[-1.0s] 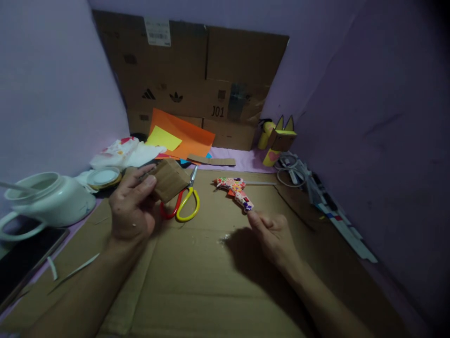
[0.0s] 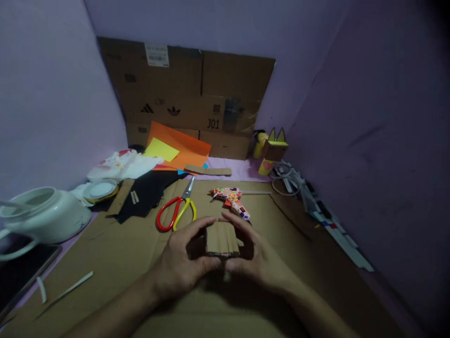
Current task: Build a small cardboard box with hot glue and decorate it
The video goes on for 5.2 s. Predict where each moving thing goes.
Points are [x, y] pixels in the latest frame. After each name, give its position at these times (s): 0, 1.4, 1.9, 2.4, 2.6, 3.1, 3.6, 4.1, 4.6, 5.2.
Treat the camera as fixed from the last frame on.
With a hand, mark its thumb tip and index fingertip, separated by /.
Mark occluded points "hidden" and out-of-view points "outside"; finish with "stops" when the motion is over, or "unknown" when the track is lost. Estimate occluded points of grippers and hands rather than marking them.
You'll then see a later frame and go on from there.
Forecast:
small cardboard box: [221, 240] [225, 250] [213, 236] [204, 221] [201, 225] [203, 236] [218, 246] [200, 223] [214, 235] [222, 243]
left hand: [217, 258]/[215, 221] [202, 253]/[229, 241] [202, 244]/[213, 220] [205, 234]/[196, 204] [205, 236]/[196, 206] [205, 245]/[205, 215] [207, 250]/[221, 215] [204, 229]/[196, 198] [211, 228]/[205, 208] [223, 245]/[214, 215]
right hand: [225, 264]/[223, 215] [243, 235]/[241, 243] [270, 218]/[266, 238] [239, 234]/[234, 242] [233, 243]/[239, 247] [238, 237]/[226, 233] [226, 235]/[217, 235] [245, 239]/[240, 253] [236, 236]/[236, 203] [228, 248]/[225, 230]

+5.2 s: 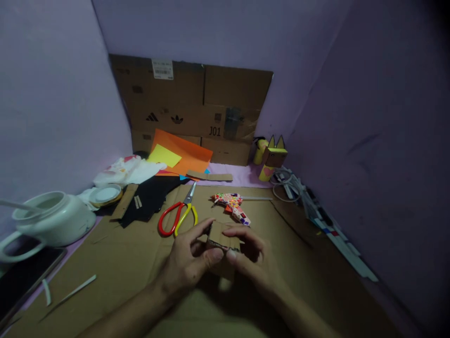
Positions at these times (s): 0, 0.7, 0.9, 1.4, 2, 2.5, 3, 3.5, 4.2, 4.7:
small cardboard box: [222, 248] [222, 238] [222, 238] [236, 234] [244, 228] [252, 223] [256, 233] [255, 239] [257, 241] [256, 243]
red and yellow scissors: [184, 206] [184, 206] [184, 206] [184, 206] [183, 209] [193, 229] [208, 243] [208, 244] stops
left hand: [223, 250]/[215, 220] [218, 235]/[212, 224] [215, 234]/[213, 225] [199, 225]/[199, 216] [175, 225]/[178, 207] [197, 229]/[201, 215] [194, 259]/[210, 224] [193, 257]/[208, 225] [190, 252]/[209, 227] [192, 254]/[210, 232]
right hand: [228, 253]/[225, 235] [236, 247]/[220, 219] [235, 242]/[220, 219] [253, 222]/[239, 221] [264, 218]/[251, 217] [278, 215]/[264, 212] [275, 236]/[255, 208] [274, 248]/[253, 215] stops

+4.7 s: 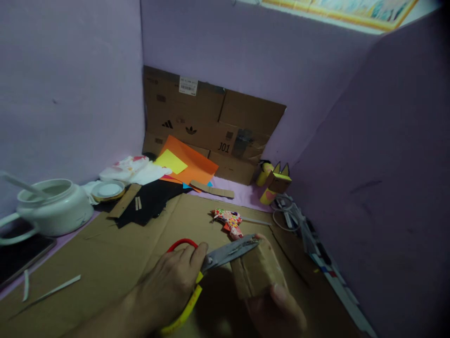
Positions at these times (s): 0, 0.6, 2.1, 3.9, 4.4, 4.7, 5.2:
small cardboard box: [256, 269] [249, 271] [229, 267] [175, 202] [183, 206] [185, 209] [187, 212]
red and yellow scissors: [202, 265] [203, 264] [191, 247] [135, 203] [140, 206] [144, 209] [149, 212]
left hand: [185, 269]/[206, 248] [188, 263]/[206, 248] [210, 261]/[205, 237] [166, 201]/[154, 196] [171, 203]/[158, 198] [174, 207]/[160, 199] [178, 211]/[163, 202]
right hand: [277, 282]/[256, 235] [266, 285]/[247, 240] [220, 307]/[229, 231] [215, 295]/[205, 289] [207, 290]/[198, 282] [197, 274]/[195, 272] [198, 282]/[196, 281]

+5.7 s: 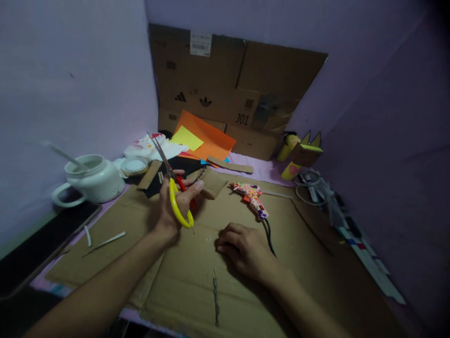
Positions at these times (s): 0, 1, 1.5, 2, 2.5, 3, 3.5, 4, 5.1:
small cardboard box: [210, 183] [210, 184] [210, 182] [224, 203] [238, 214] [250, 218] [247, 216] [269, 214] [267, 224]
red and yellow scissors: [174, 180] [174, 181] [170, 179] [190, 189] [199, 194] [203, 195] [214, 203] [214, 214] [221, 221]
left hand: [202, 182]/[186, 172] [202, 183]/[186, 175] [200, 180]/[184, 171] [212, 194]/[203, 184] [222, 211]/[210, 184] [228, 213]/[214, 189] [234, 224]/[231, 200] [224, 216]/[228, 206] [203, 225]/[221, 207]
right hand: [220, 246]/[216, 249] [217, 300]/[214, 307] unknown

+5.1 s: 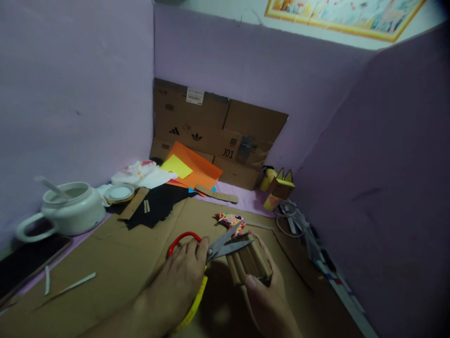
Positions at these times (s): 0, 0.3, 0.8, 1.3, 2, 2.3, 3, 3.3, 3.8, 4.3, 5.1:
small cardboard box: [247, 261] [248, 261] [252, 263] [244, 269] [242, 265] [244, 264] [245, 257] [240, 261] [229, 276] [221, 257] [224, 258]
red and yellow scissors: [205, 257] [205, 258] [206, 257] [206, 257] [206, 260] [205, 262] [191, 240] [189, 235] [199, 247] [192, 234] [192, 236]
left hand: [186, 263]/[206, 241] [187, 260]/[205, 242] [192, 258]/[210, 244] [191, 260]/[211, 241] [190, 262]/[206, 250] [190, 265]/[204, 262] [193, 240]/[197, 241] [199, 236]/[197, 233] [216, 270]/[210, 244] [212, 241]/[204, 232] [217, 262]/[204, 228]
right hand: [249, 280]/[250, 232] [246, 279]/[251, 231] [248, 277]/[255, 232] [236, 280]/[246, 237] [236, 281]/[245, 238] [237, 276]/[246, 236] [255, 268]/[238, 231] [232, 290]/[244, 232] [215, 303]/[234, 248] [232, 284]/[235, 234] [226, 283]/[234, 238]

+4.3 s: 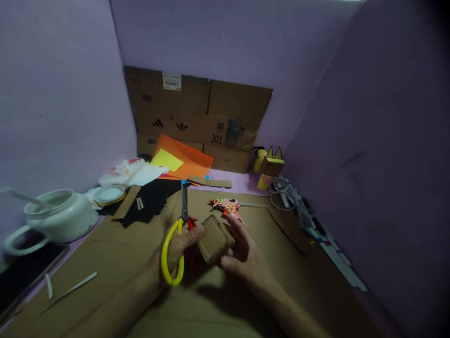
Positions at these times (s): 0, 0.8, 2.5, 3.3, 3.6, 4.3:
small cardboard box: [214, 239] [217, 240] [222, 241] [223, 242] [224, 243] [224, 238]
red and yellow scissors: [184, 223] [184, 224] [188, 240] [190, 232] [191, 233] [189, 229]
left hand: [203, 226]/[197, 219] [210, 244]/[197, 215] [213, 259]/[201, 227] [214, 247]/[205, 232] [214, 247]/[206, 233] [212, 247]/[201, 228]
right hand: [225, 262]/[227, 216] [220, 261]/[226, 220] [233, 254]/[227, 219] [227, 259]/[223, 222] [227, 259]/[225, 220] [220, 262]/[228, 220]

